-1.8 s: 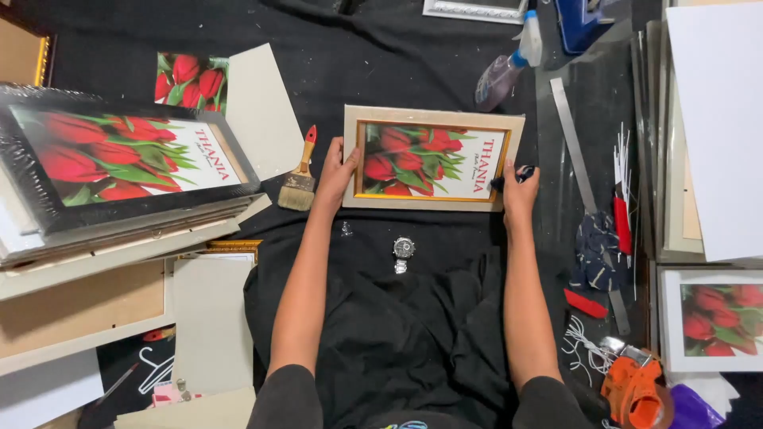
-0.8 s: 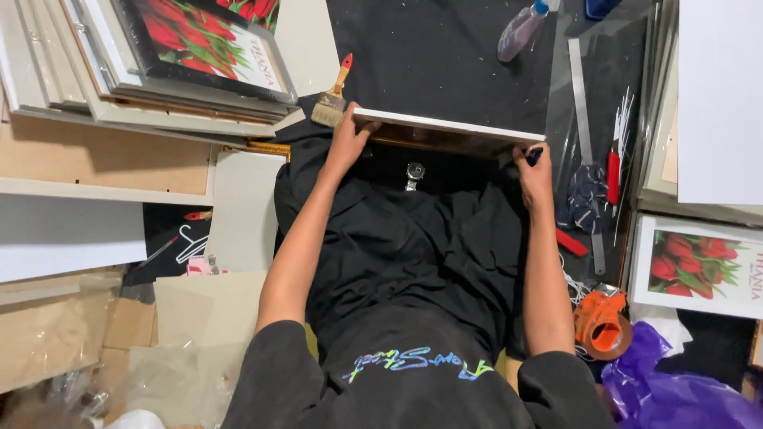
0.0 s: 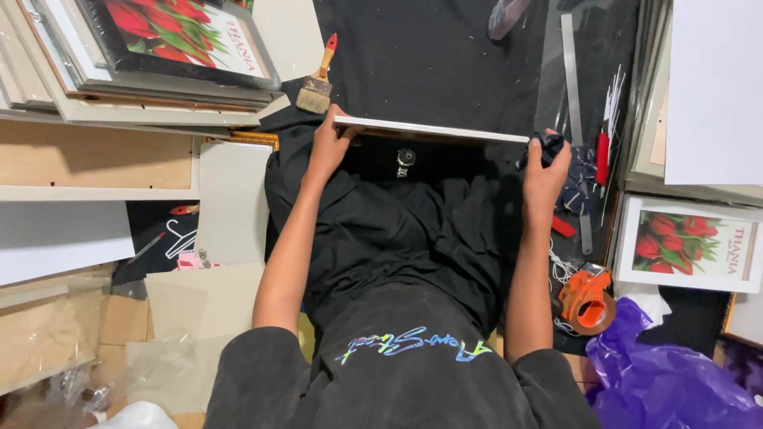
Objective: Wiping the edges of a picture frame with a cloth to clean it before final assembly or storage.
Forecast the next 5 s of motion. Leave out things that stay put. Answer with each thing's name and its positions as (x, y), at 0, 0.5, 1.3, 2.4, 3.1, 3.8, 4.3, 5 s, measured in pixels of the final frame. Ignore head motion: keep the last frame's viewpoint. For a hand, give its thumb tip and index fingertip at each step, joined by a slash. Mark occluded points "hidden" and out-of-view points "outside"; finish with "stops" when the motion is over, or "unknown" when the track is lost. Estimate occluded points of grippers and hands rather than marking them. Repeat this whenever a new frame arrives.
small dark blue wiping cloth: (545, 148) (443, 137) (450, 143) (499, 127) (419, 122) (369, 123) (471, 120) (408, 118)
left hand: (361, 127)/(350, 124) (349, 130)/(345, 129) (356, 132)/(346, 127) (357, 127)/(343, 126) (349, 126)/(346, 125) stops
right hand: (535, 142)/(550, 131) (438, 135)/(442, 119) (454, 152)/(452, 131) (501, 130)/(507, 118) (424, 122)/(423, 107) (376, 130)/(371, 114) (469, 129)/(472, 118) (420, 133)/(418, 118)

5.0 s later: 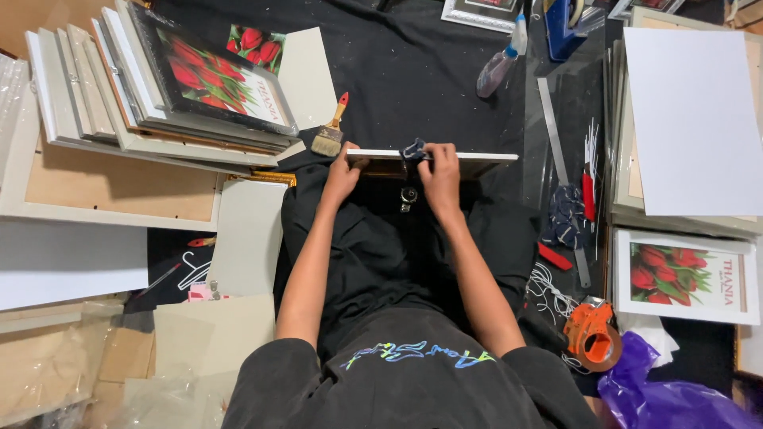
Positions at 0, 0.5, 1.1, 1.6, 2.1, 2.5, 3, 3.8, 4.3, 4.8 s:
cream picture frame with gold trim and tulip print: (429, 164) (431, 161) (430, 163) (430, 162) (428, 162) (430, 164) (431, 163) (428, 157) (433, 158) (421, 124)
small dark blue wiping cloth: (415, 151) (471, 149) (437, 161) (416, 149) (426, 151) (483, 150) (396, 148) (414, 143) (356, 162) (465, 91)
left hand: (365, 159)/(362, 155) (367, 157)/(361, 154) (367, 159)/(362, 153) (369, 159)/(362, 152) (369, 162)/(364, 156) (369, 164)/(364, 158) (370, 163)/(366, 158) (369, 162)/(362, 157) (367, 165)/(365, 163) (380, 141)/(362, 125)
right hand: (425, 164)/(423, 152) (469, 159)/(472, 148) (448, 155)/(447, 143) (417, 164)/(414, 148) (431, 160)/(429, 148) (482, 161)/(482, 149) (400, 161)/(392, 150) (419, 149)/(416, 136) (367, 161)/(360, 151) (455, 102)/(461, 86)

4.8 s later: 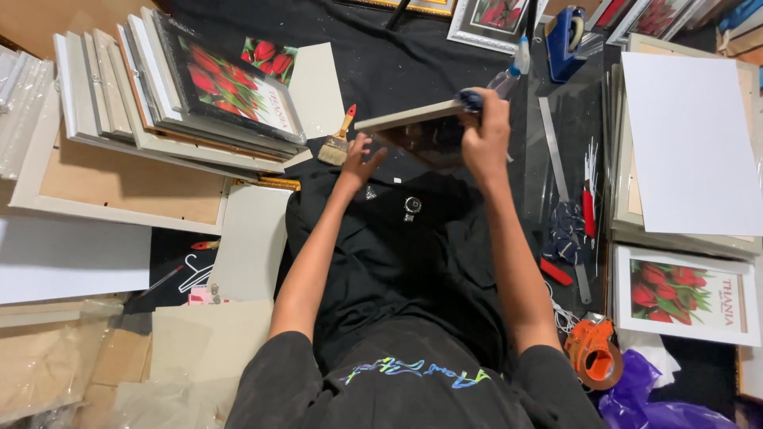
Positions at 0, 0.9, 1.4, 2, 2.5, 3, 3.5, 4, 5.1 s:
cream picture frame with gold trim and tulip print: (427, 133) (447, 151) (446, 154) (447, 149) (445, 145) (446, 144) (444, 150) (446, 149) (448, 145)
small dark blue wiping cloth: (471, 101) (503, 151) (453, 145) (493, 141) (416, 134) (443, 136) (470, 142) (385, 133) (414, 127)
left hand: (386, 150)/(369, 134) (422, 146)/(407, 131) (412, 149)/(401, 147) (415, 141)/(402, 138) (404, 148)/(401, 138) (413, 143)/(399, 137) (413, 144)/(400, 137) (408, 149)/(398, 142) (404, 146)/(399, 138)
right hand: (461, 112)/(468, 96) (500, 150)/(509, 141) (439, 156)/(435, 138) (491, 153)/(488, 137) (420, 148)/(411, 137) (435, 151)/(430, 136) (467, 155)/(463, 141) (375, 154)/(364, 143) (412, 144)/(405, 126)

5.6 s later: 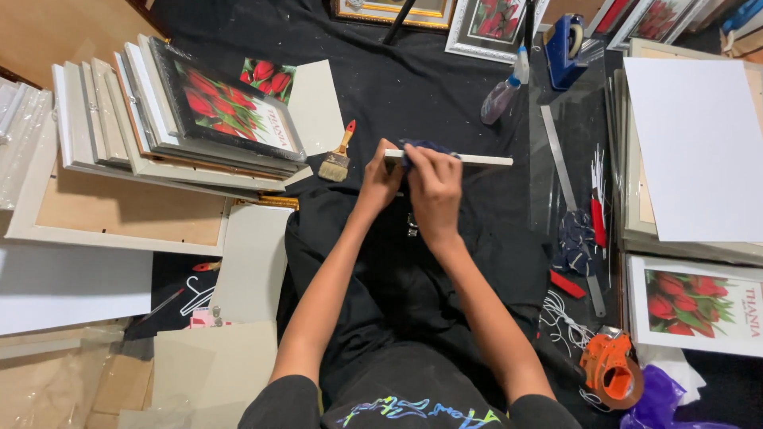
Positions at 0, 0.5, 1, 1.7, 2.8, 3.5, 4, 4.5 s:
cream picture frame with gold trim and tulip print: (449, 163) (451, 161) (448, 164) (449, 167) (449, 168) (441, 173) (448, 192) (445, 193)
small dark blue wiping cloth: (424, 150) (406, 157) (485, 158) (458, 156) (448, 150) (535, 177) (516, 209) (527, 200)
left hand: (405, 161)/(398, 155) (404, 166)/(401, 155) (416, 157)/(400, 154) (414, 160)/(400, 160) (417, 161)/(400, 159) (377, 181)/(368, 179) stops
right hand: (419, 166)/(407, 147) (423, 168)/(406, 158) (501, 173)/(488, 153) (468, 167)/(464, 150) (451, 160)/(435, 142) (528, 169)/(536, 168) (516, 199)/(524, 193) (529, 196)/(538, 179)

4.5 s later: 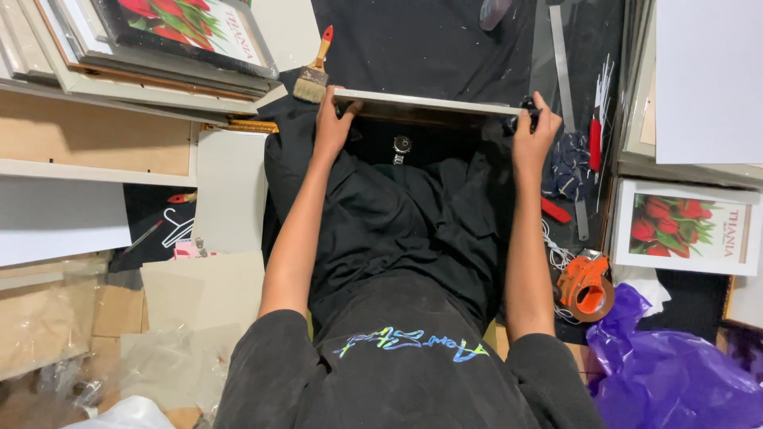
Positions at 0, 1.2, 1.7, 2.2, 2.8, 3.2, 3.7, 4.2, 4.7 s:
small dark blue wiping cloth: (522, 117) (395, 95) (472, 107) (413, 99) (396, 95) (488, 95) (467, 97) (385, 91) (469, 95)
left hand: (360, 101)/(347, 89) (351, 106)/(343, 100) (351, 103)/(341, 101) (350, 105)/(331, 86) (351, 103)/(342, 97) (353, 102)/(342, 99) (353, 105)/(342, 100) (349, 104)/(334, 89) (351, 106)/(336, 89)
right hand: (525, 113)/(536, 92) (392, 112)/(387, 98) (475, 114)/(474, 102) (420, 118)/(411, 102) (400, 111)/(392, 96) (480, 109)/(480, 95) (466, 112)/(464, 97) (380, 112)/(374, 96) (460, 109)/(462, 94)

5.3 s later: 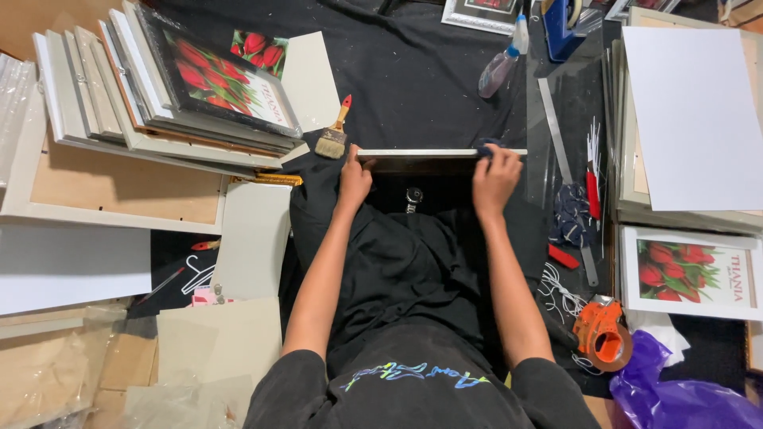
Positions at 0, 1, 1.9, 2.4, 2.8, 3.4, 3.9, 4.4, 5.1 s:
small dark blue wiping cloth: (486, 149) (471, 142) (462, 141) (475, 139) (398, 147) (511, 135) (379, 149) (492, 136) (499, 133)
right hand: (486, 161)/(487, 146) (463, 156)/(464, 143) (462, 151)/(459, 139) (475, 150)/(475, 136) (401, 161)/(397, 144) (510, 149)/(511, 136) (387, 154)/(379, 142) (488, 149)/(488, 135) (498, 147)/(496, 131)

